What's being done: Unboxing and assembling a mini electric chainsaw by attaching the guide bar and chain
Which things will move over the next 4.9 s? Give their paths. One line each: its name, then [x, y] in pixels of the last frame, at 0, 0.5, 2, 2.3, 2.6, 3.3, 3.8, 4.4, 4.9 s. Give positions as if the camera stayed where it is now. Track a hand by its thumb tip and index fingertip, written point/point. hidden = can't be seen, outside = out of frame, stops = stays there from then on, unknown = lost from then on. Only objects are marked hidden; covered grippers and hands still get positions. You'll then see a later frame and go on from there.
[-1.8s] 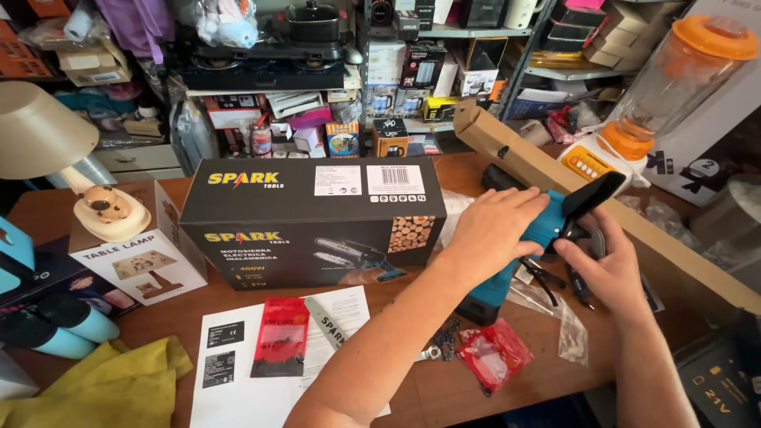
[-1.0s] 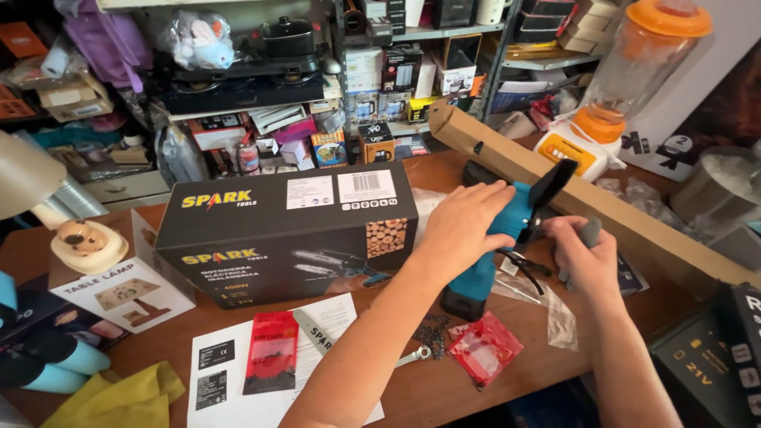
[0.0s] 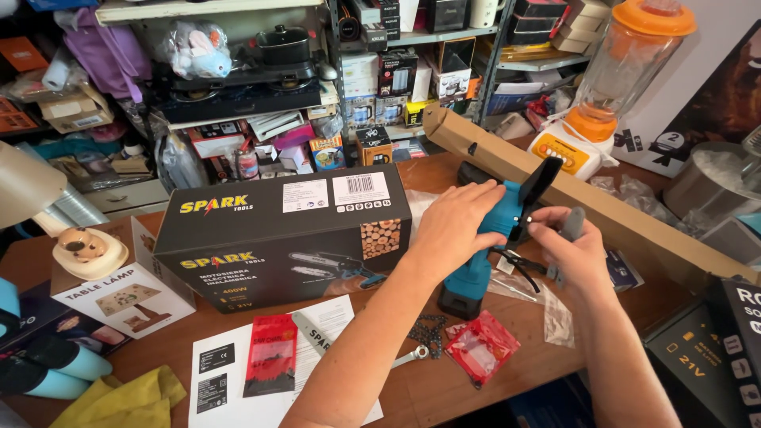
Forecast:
short grey SPARK guide bar: [570, 232] [570, 232] [602, 379] [597, 372] [545, 305] [553, 236] [477, 338] [476, 346] [480, 302]
black chainsaw side cover: [524, 226] [525, 226] [525, 226] [525, 226] [525, 226] [538, 221] [479, 327] [488, 330] [498, 333]
left hand: [507, 240]/[505, 188] [506, 241]/[505, 188] [404, 324]/[400, 311] [428, 329]/[428, 319] [461, 335]/[459, 322] [451, 334]/[446, 319] [464, 345]/[459, 320] [493, 355]/[485, 332] [460, 307]/[458, 289]
right hand: [527, 224]/[534, 218] [539, 216]/[536, 223] [578, 354]/[568, 352] [565, 348]/[561, 345] [508, 301]/[526, 272] [503, 253]/[534, 195] [471, 368]/[477, 306] [465, 377]/[475, 294] [541, 306]/[539, 284]

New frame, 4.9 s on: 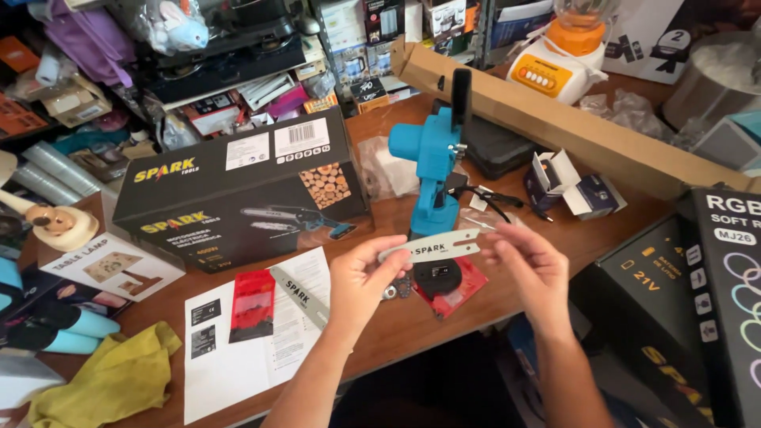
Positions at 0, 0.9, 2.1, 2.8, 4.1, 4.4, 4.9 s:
short grey SPARK guide bar: [430, 247] [437, 156] [404, 163] [380, 190] [455, 144] [448, 144] [446, 141]
left hand: [406, 254]/[404, 237] [431, 154]/[426, 137] [394, 166]/[388, 149] [365, 194]/[353, 181] [450, 140]/[447, 126] [444, 139]/[439, 122] [445, 134]/[438, 120]
right hand: [497, 246]/[497, 223] [459, 169]/[474, 144] [459, 169]/[489, 134] [463, 153]/[510, 130] [460, 168]/[489, 134] [455, 161]/[474, 134] [457, 159]/[472, 130]

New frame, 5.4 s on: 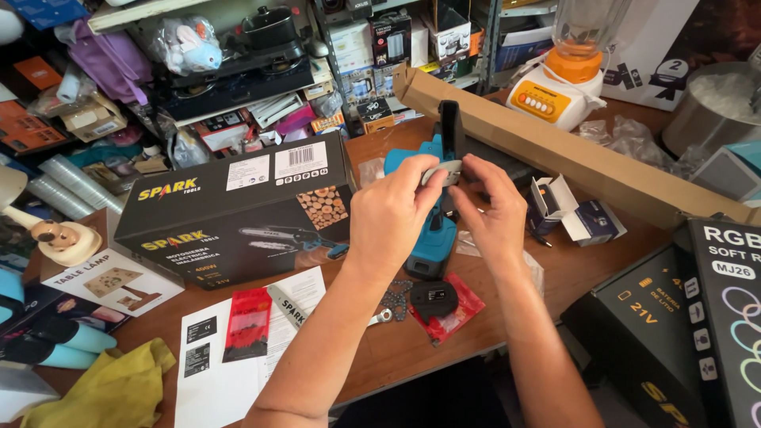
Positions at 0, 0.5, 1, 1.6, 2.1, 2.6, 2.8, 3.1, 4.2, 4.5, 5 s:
teal mini chainsaw body: [436, 216] [436, 216] [439, 204] [438, 208] [442, 207] [444, 207] [431, 187] stops
short grey SPARK guide bar: [442, 174] [440, 176] [446, 176] [448, 168] [452, 169] [455, 171] [454, 171] [447, 170] [437, 213] [399, 247] [406, 277]
left hand: [439, 172]/[431, 166] [434, 182]/[429, 178] [434, 173]/[426, 167] [440, 147]/[436, 138] [445, 145]/[443, 130] [449, 144]/[444, 129] [445, 151]/[441, 134] [445, 163]/[440, 152] [426, 215]/[419, 206] [377, 243]/[369, 234] [386, 270]/[380, 263]
right hand: [451, 187]/[465, 159] [459, 161]/[483, 122] [454, 132]/[458, 114] [450, 149]/[452, 119] [458, 165]/[453, 118] [483, 164]/[467, 121] [467, 187]/[480, 155] [451, 193]/[470, 160] [455, 226]/[474, 195] [457, 236]/[454, 208] [452, 171]/[453, 171]

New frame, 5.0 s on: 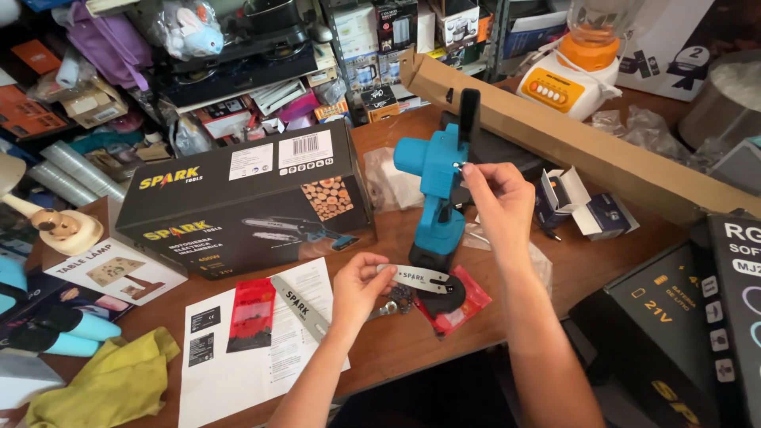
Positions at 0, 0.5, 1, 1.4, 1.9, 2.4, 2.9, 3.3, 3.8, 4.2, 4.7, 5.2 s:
teal mini chainsaw body: [441, 184] [440, 185] [441, 185] [446, 205] [445, 205] [445, 198] [443, 192] [425, 185] [423, 188] [417, 191] [409, 181] [407, 185]
left hand: [393, 269]/[387, 261] [402, 284]/[385, 261] [420, 245]/[415, 233] [450, 174]/[453, 160] [453, 170]/[441, 176] [448, 167]/[441, 173] [451, 186]/[440, 153] [427, 181]/[424, 147] [426, 165]/[417, 157] [420, 161]/[411, 161] [397, 164]/[409, 156] [403, 166]/[412, 156]
right hand: [465, 168]/[466, 169] [462, 170]/[464, 172] [462, 172]/[465, 179] [463, 174]/[464, 180] [465, 175]/[464, 179] [459, 175]/[460, 179] [476, 175]/[481, 162] [434, 200]/[462, 159] [420, 204]/[452, 161] [419, 204]/[448, 162] [433, 203]/[438, 176] [423, 200]/[427, 169]

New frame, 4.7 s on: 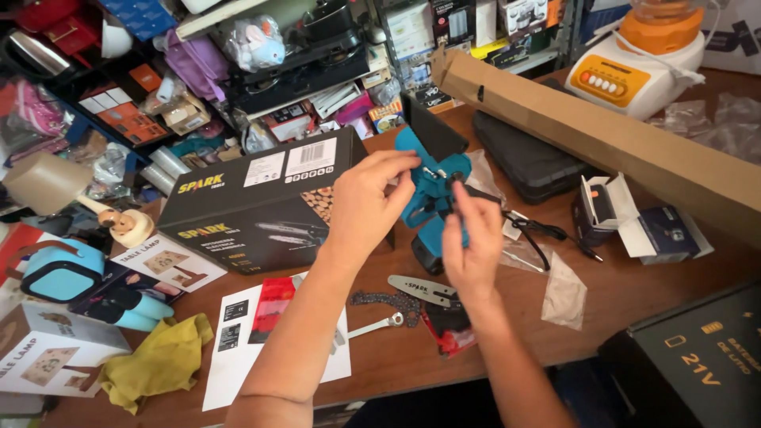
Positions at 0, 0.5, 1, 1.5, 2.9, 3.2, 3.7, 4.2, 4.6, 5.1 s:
teal mini chainsaw body: [430, 190] [425, 194] [423, 195] [417, 201] [415, 174] stops
clear plastic bag with small screwdriver: [552, 272] [552, 272] [552, 272] [552, 272] [552, 272] [552, 272] [484, 254] [446, 266] [466, 273] [472, 250]
left hand: [408, 173]/[421, 165] [413, 176]/[423, 165] [419, 175]/[425, 166] [418, 175]/[421, 174] [390, 214]/[381, 211] [390, 279]/[392, 271] [414, 299]/[415, 287] [444, 272]/[463, 275] [474, 299]/[476, 288] [487, 289]/[478, 286]
right hand: [453, 215]/[458, 185] [436, 213]/[441, 179] [433, 214]/[441, 181] [435, 178]/[439, 184] [472, 229]/[481, 219] [518, 262]/[515, 251] [521, 268]/[523, 265] [493, 279]/[489, 277] [481, 291]/[472, 286] [475, 314]/[481, 304]

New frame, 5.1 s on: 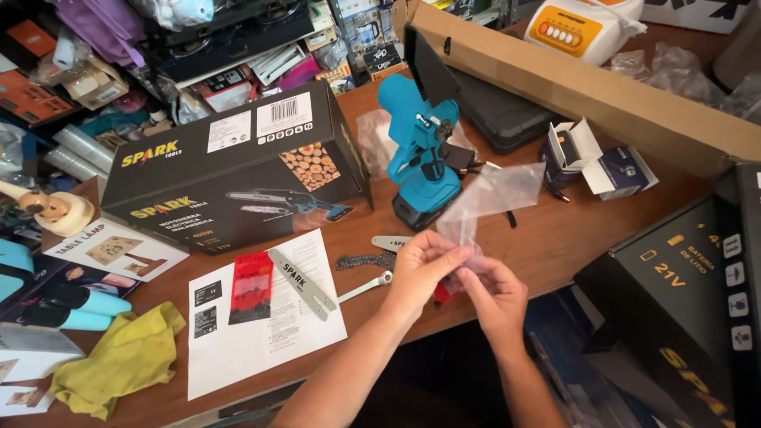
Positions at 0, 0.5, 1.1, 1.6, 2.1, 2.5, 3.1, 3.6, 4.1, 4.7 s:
clear plastic bag with small screwdriver: [476, 208] [384, 236] [370, 219] [388, 235] [369, 227] [392, 228] [383, 251] [387, 256] [399, 252] [410, 256]
left hand: [470, 246]/[461, 244] [378, 208]/[394, 204] [388, 233]/[394, 220] [419, 266]/[417, 254] [409, 263]/[413, 255] [417, 270]/[422, 264] [413, 279]/[414, 272] [414, 263]/[413, 251] [419, 267]/[425, 270] [419, 254]/[429, 256]
right hand: [457, 270]/[462, 261] [451, 284]/[453, 284] [434, 294]/[434, 275] [433, 292]/[440, 282] [416, 295]/[436, 259] [427, 283]/[429, 274] [422, 303]/[427, 285] [416, 307]/[418, 294] [421, 292]/[428, 262] [418, 290]/[417, 281]

